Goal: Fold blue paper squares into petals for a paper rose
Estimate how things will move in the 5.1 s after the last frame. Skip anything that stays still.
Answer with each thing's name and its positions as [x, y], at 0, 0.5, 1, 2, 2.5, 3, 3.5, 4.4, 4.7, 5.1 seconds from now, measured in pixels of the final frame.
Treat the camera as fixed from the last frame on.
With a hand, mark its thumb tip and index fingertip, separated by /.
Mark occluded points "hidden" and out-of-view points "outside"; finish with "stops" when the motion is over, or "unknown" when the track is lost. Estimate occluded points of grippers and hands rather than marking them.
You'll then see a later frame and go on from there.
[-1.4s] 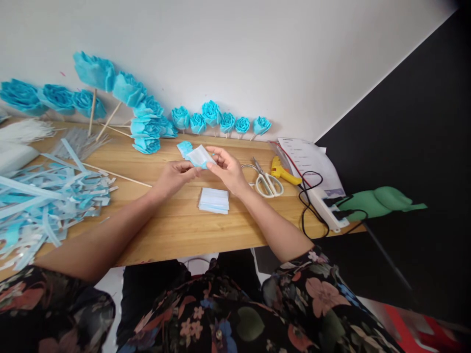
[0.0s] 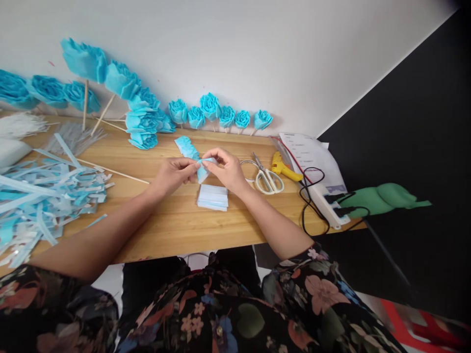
left hand: [203, 164]/[199, 173] [202, 161]/[198, 167] [202, 160]/[196, 167] [204, 164]/[197, 172] [203, 165]/[197, 166] [204, 164]/[197, 166] [204, 167]/[195, 172] [205, 167]/[195, 171] [194, 152]/[194, 165] [204, 165]/[197, 169]
right hand: [202, 162]/[202, 160] [207, 165]/[198, 166] [202, 163]/[202, 167] [205, 161]/[205, 166] [202, 164]/[204, 169] [204, 162]/[209, 169] [202, 165]/[213, 172] [203, 160]/[211, 171] [204, 163]/[211, 169] [203, 161]/[207, 168]

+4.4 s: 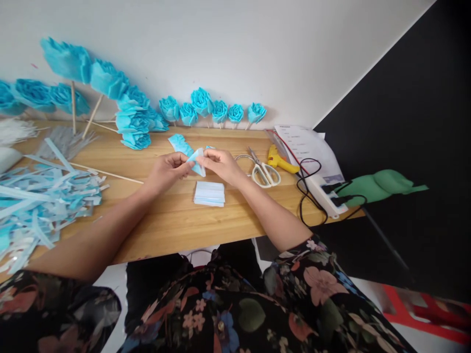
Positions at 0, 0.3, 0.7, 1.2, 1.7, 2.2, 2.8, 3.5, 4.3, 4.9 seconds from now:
light blue paper square: [197, 161] [198, 160] [196, 159] [191, 153] [192, 153] [193, 155] [194, 163] stops
left hand: [199, 163]/[190, 169] [187, 150]/[188, 163] [198, 162]/[192, 167] [191, 156]/[184, 163] [195, 159]/[188, 163] [197, 161]/[189, 165] [202, 169]/[192, 172] [200, 166]/[192, 168] stops
right hand: [196, 157]/[206, 167] [199, 160]/[206, 165] [197, 158]/[201, 165] [201, 160]/[189, 156] [195, 161]/[197, 161] [197, 161]/[193, 150] [194, 164]/[192, 159] [200, 160]/[189, 162] [197, 156]/[194, 163] [197, 161]/[201, 165]

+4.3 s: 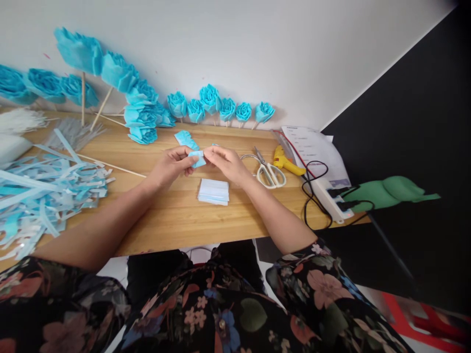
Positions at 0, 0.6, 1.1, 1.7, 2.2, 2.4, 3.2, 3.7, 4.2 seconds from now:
right hand: [204, 153]/[200, 160] [203, 158]/[207, 163] [203, 156]/[208, 160] [202, 158]/[207, 161] [202, 159]/[206, 162] [203, 158]/[207, 161] [203, 156]/[207, 160] [202, 159]/[208, 163] [208, 147]/[207, 153]

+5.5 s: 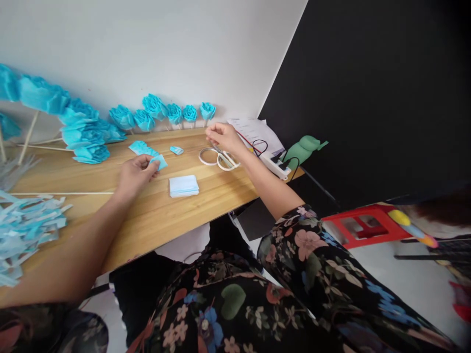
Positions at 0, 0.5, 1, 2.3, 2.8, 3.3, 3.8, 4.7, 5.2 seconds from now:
light blue paper square: [158, 163] [158, 162] [158, 161] [166, 164] [170, 168] [167, 166] [168, 167] [169, 168] [166, 160]
left hand: [160, 162]/[158, 166] [159, 161]/[157, 166] [161, 162]/[158, 166] [170, 163]/[165, 169] [174, 165]/[168, 173] [172, 165]/[166, 172] [171, 166]/[166, 173] [172, 167]/[166, 174] [172, 165]/[168, 169]
right hand: [207, 131]/[208, 136] [219, 145]/[216, 146] [216, 141]/[214, 144] [173, 148]/[169, 153] [176, 162]/[171, 165] [174, 163]/[169, 165] [174, 164]/[169, 165] [173, 165]/[160, 155] [173, 162]/[162, 147]

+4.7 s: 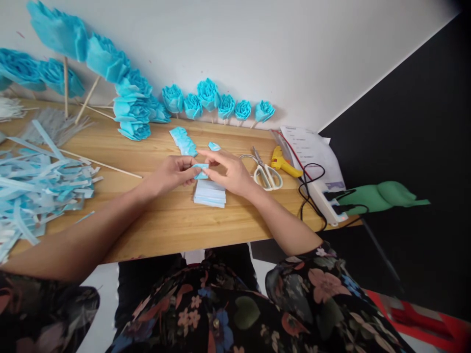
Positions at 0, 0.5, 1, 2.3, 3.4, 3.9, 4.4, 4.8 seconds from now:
light blue paper square: [201, 171] [201, 159] [195, 155] [206, 165] [209, 182] [211, 188] [208, 185] [201, 166]
left hand: [205, 171]/[196, 175] [205, 168]/[199, 170] [199, 161]/[194, 163] [205, 167]/[199, 179] [212, 182]/[200, 192] [211, 188]/[201, 197] [212, 180]/[203, 191] [203, 166]/[194, 177]
right hand: [206, 168]/[197, 153] [207, 164]/[201, 144] [269, 144]/[264, 139] [229, 157]/[222, 155] [213, 178]/[207, 179] [213, 181]/[206, 184] [214, 179]/[207, 181] [221, 162]/[209, 146]

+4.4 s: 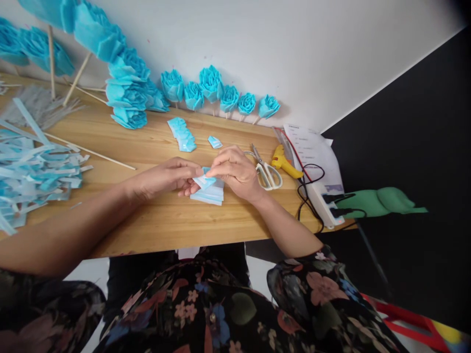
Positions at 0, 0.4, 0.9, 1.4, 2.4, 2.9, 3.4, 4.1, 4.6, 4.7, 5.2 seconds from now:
light blue paper square: [205, 180] [199, 160] [205, 159] [204, 160] [211, 167] [207, 159] [205, 157] [206, 164] [187, 146] [188, 148] [189, 154]
left hand: [210, 176]/[199, 187] [201, 160]/[191, 171] [207, 165]/[195, 178] [204, 164]/[197, 167] [208, 175]/[201, 179] [203, 162]/[199, 168] [204, 163]/[198, 166] [205, 163]/[197, 168] [186, 141]/[180, 147] [185, 143]/[180, 150] [185, 149]/[182, 156]
right hand: [213, 175]/[205, 177] [221, 157]/[209, 139] [208, 166]/[203, 143] [211, 163]/[204, 146] [209, 161]/[205, 144] [210, 162]/[206, 144] [205, 167]/[200, 147] [208, 162]/[203, 147] [228, 142]/[226, 131] stops

